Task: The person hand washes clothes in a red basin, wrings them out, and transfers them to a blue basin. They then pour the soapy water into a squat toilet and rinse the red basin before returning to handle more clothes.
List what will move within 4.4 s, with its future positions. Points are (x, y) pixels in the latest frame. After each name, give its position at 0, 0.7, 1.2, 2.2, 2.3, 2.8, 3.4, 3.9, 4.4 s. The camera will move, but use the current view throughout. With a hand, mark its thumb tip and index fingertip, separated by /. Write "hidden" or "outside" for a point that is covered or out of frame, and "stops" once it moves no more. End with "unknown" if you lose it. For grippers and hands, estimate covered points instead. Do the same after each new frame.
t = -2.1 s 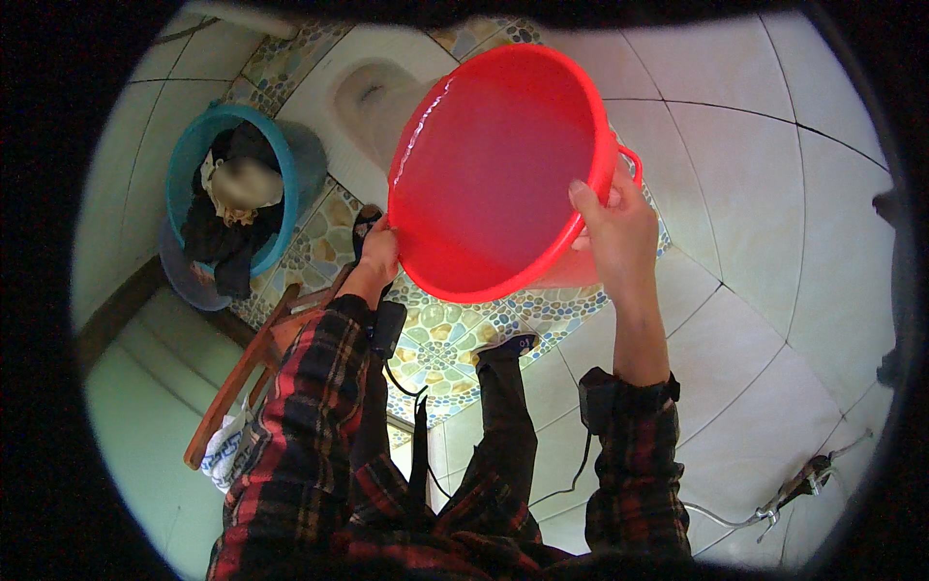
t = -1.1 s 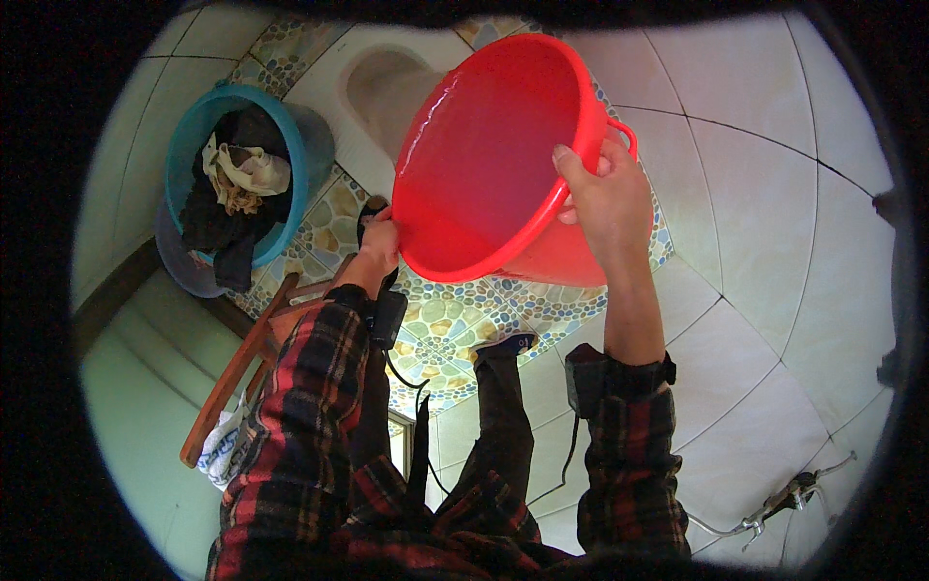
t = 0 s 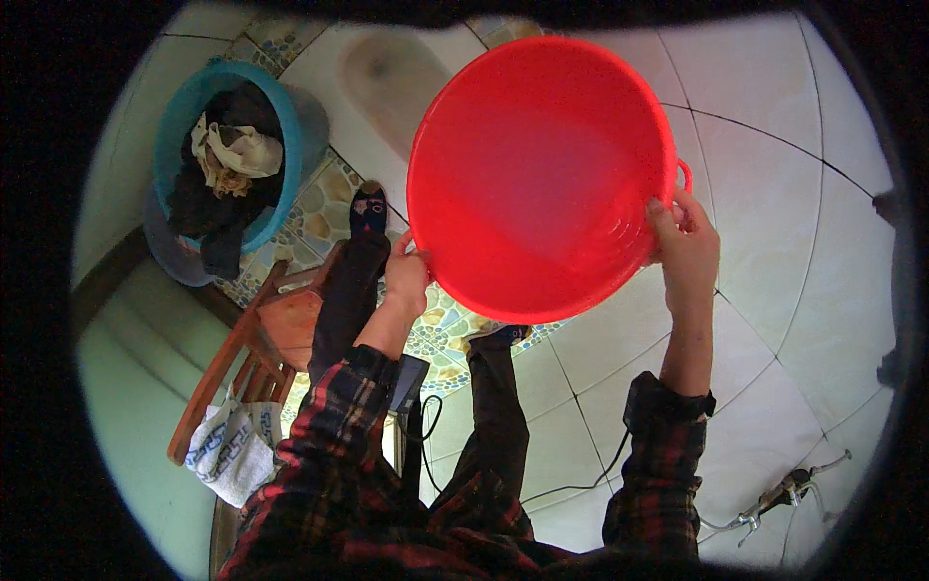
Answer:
red plastic bucket: (540, 180) (515, 157) (483, 136) (533, 168) (541, 175) (537, 186) (495, 141) (487, 140) (529, 163)
left hand: (429, 252)/(416, 233) (415, 237)/(412, 225) (405, 229)/(410, 221) (426, 235)/(412, 224) (435, 238)/(413, 218) (452, 267)/(423, 230) (423, 221)/(418, 211) (410, 208)/(419, 208) (436, 228)/(432, 223)
right hand: (655, 204)/(662, 188) (615, 144)/(626, 134) (528, 79)/(553, 82) (639, 194)/(656, 174) (650, 208)/(666, 186) (642, 228)/(658, 203) (553, 100)/(574, 97) (502, 78)/(532, 82) (599, 178)/(632, 166)

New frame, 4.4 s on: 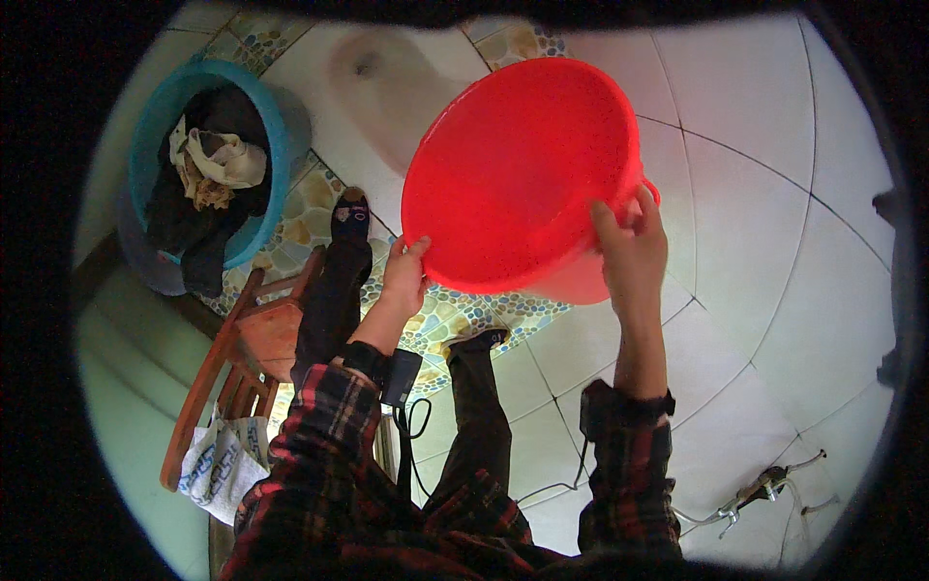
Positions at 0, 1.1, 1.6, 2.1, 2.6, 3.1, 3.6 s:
red plastic bucket: (524, 180) (572, 217) (627, 213) (642, 228) (588, 231) (604, 310) (594, 323)
left hand: (424, 240)/(418, 233) (450, 294)/(459, 274) (472, 285)/(484, 278) (468, 295)/(478, 290) (459, 253)/(459, 231) (573, 305)/(577, 279) (571, 306)/(577, 283)
right hand: (599, 206)/(629, 192) (585, 255)/(641, 189) (552, 220)/(623, 128) (590, 243)/(673, 138) (664, 357)/(671, 338) (564, 385)/(561, 379) (548, 387)/(546, 381)

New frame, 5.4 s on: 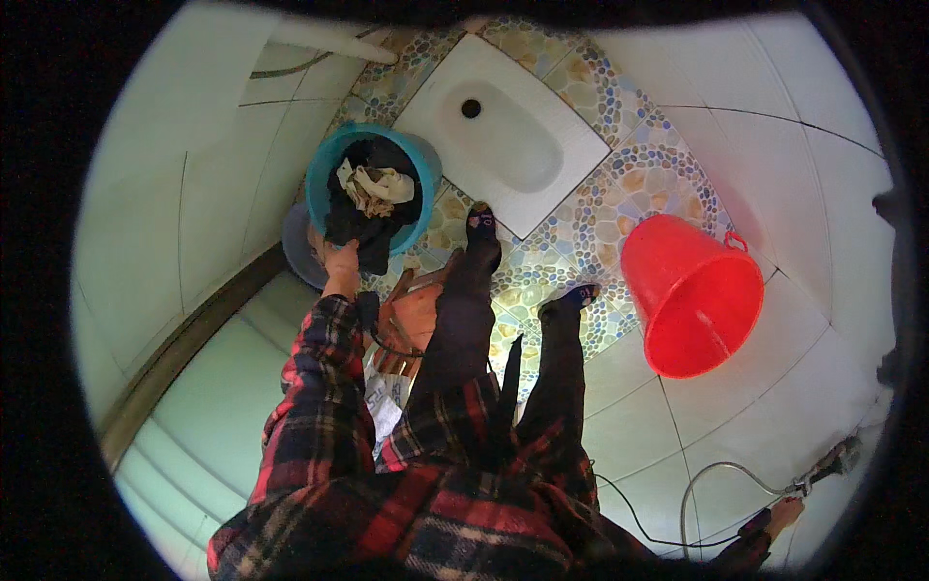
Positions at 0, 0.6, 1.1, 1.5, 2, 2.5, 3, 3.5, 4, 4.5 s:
blue plastic bucket: (372, 190) (372, 195) (391, 182) (426, 182) (541, 200) (630, 218) (607, 216) (639, 229) stops
beige garment: (374, 186) (374, 186) (374, 186) (374, 186) (526, 208) (711, 346) (680, 281) stops
dark gray trousers: (385, 153) (385, 153) (385, 153) (385, 153) (385, 153) (385, 153) (385, 153) (609, 198) (600, 249) (520, 254)
left hand: (353, 253)/(349, 244) (323, 224)/(326, 229) (356, 238)/(365, 234) (382, 238)/(385, 237) (470, 227)/(469, 216) (556, 217)/(556, 208) (528, 215)/(522, 206) (571, 227)/(573, 201) (593, 242)/(605, 205) (596, 252)/(592, 260)
right hand: (802, 484)/(800, 494) (794, 368)/(783, 373) (714, 303)/(702, 316) (492, 209)/(512, 179) (535, 226)/(557, 213) (717, 385)/(725, 374) (668, 333)/(684, 320) (634, 225)/(650, 205) (655, 314)/(676, 303) (652, 462)/(680, 431)

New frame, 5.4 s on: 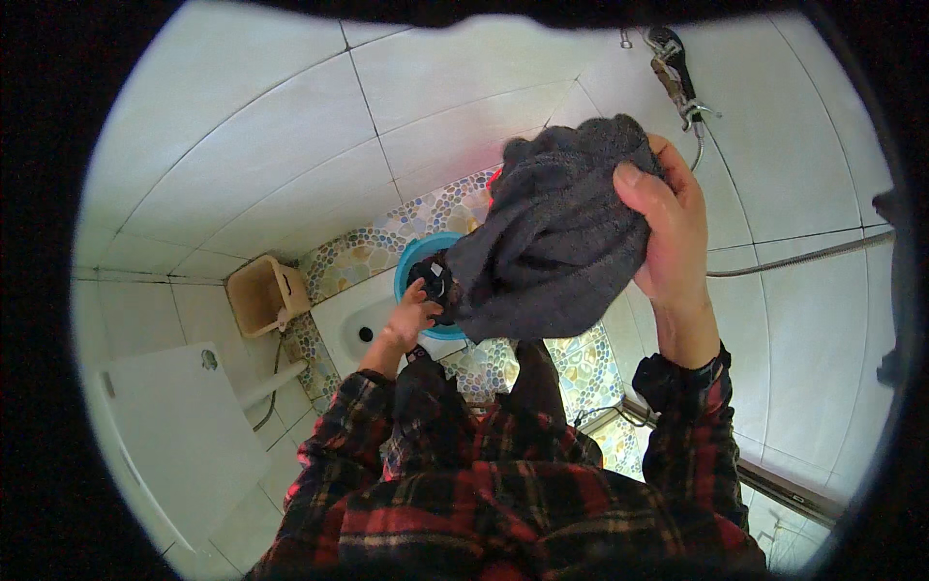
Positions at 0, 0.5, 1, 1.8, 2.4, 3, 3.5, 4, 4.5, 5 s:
dark gray trousers: (549, 235) (622, 202) (618, 180) (566, 193) (514, 285) (505, 304) (475, 311) (477, 327) (487, 308) (480, 311)
left hand: (437, 302)/(426, 278) (509, 285)/(514, 267) (563, 253)/(567, 243) (538, 288)/(535, 289) (472, 310)/(488, 305) (431, 273)/(437, 273) (450, 335)/(435, 297) (439, 283)/(435, 268) (454, 310)/(432, 265) (413, 269)/(439, 253)
right hand: (622, 169)/(612, 143) (675, 147)/(674, 136) (636, 172)/(647, 161) (548, 187)/(547, 164) (543, 323)/(526, 269) (522, 292)/(502, 256) (477, 261)/(465, 259) (482, 329)/(463, 248) (491, 248)/(452, 255) (495, 246)/(478, 197)

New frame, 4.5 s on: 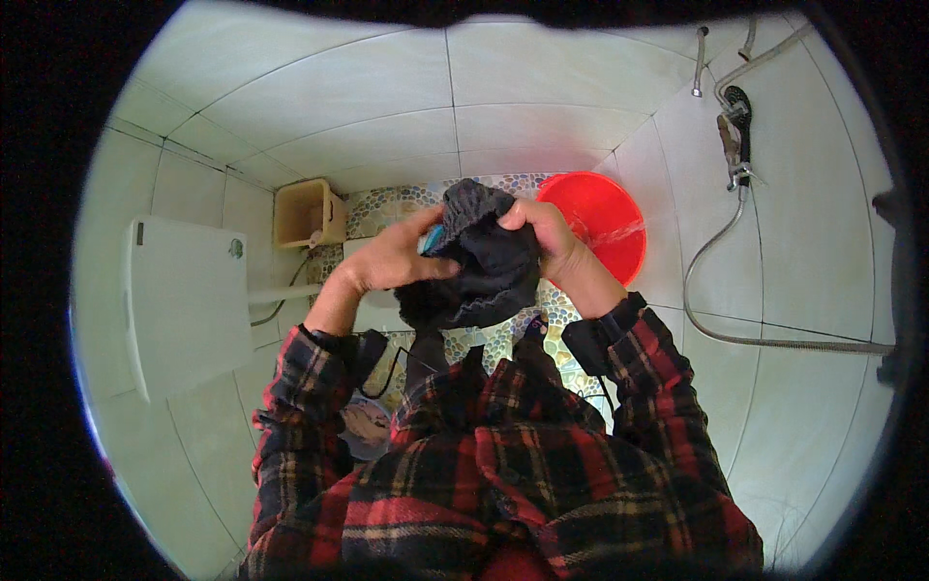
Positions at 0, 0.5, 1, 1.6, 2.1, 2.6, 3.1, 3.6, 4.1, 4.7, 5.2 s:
dark gray trousers: (476, 259) (472, 258) (472, 235) (481, 225) (466, 218) (460, 246) (462, 242) (471, 251) (480, 262) (470, 228) (469, 258)
left hand: (457, 263)/(454, 222) (433, 214)/(461, 212) (368, 202)/(374, 205) (416, 208)/(430, 216) (377, 190)/(392, 195) (406, 193)/(417, 205) (449, 230)/(434, 228) (430, 201)/(432, 212) (456, 217)/(453, 232) (423, 231)/(425, 239) (432, 228)/(443, 230)
right hand: (504, 220)/(471, 216) (509, 221)/(512, 180) (536, 167)/(508, 171) (547, 137)/(546, 136) (519, 199)/(525, 170) (475, 225)/(475, 199) (458, 188)/(450, 200) (506, 174)/(513, 158) (486, 255)/(480, 252) (495, 208)/(492, 207) (505, 241)/(518, 242)

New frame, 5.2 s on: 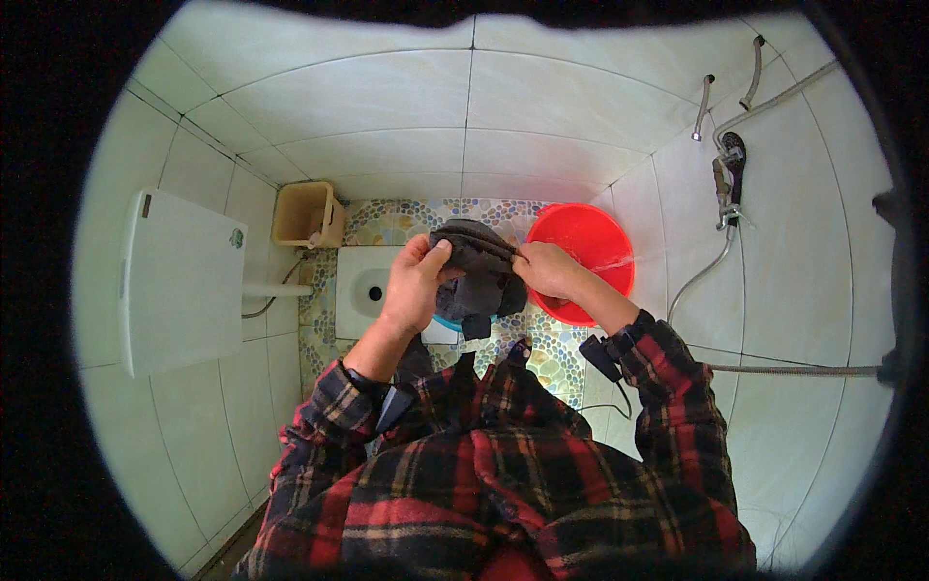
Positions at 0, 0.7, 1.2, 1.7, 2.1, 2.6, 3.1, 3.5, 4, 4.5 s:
dark gray trousers: (475, 272) (470, 265) (472, 285) (484, 285) (504, 277) (484, 268) (476, 256) (489, 253) (490, 280) (486, 248)
left hand: (445, 239)/(455, 243) (433, 248)/(434, 242) (470, 235)/(466, 241) (478, 244)/(471, 249) (496, 240)/(492, 249) (448, 212)/(446, 229) (429, 210)/(427, 216) (468, 229)/(470, 234) (487, 238)/(493, 237) (449, 218)/(455, 224)
right hand: (509, 260)/(519, 262) (498, 204)/(489, 210) (490, 233)/(496, 226) (496, 274)/(491, 262) (506, 245)/(504, 241) (527, 226)/(518, 213) (518, 267)/(523, 266) (509, 200)/(500, 204) (500, 279)/(498, 279) (523, 235)/(517, 231)

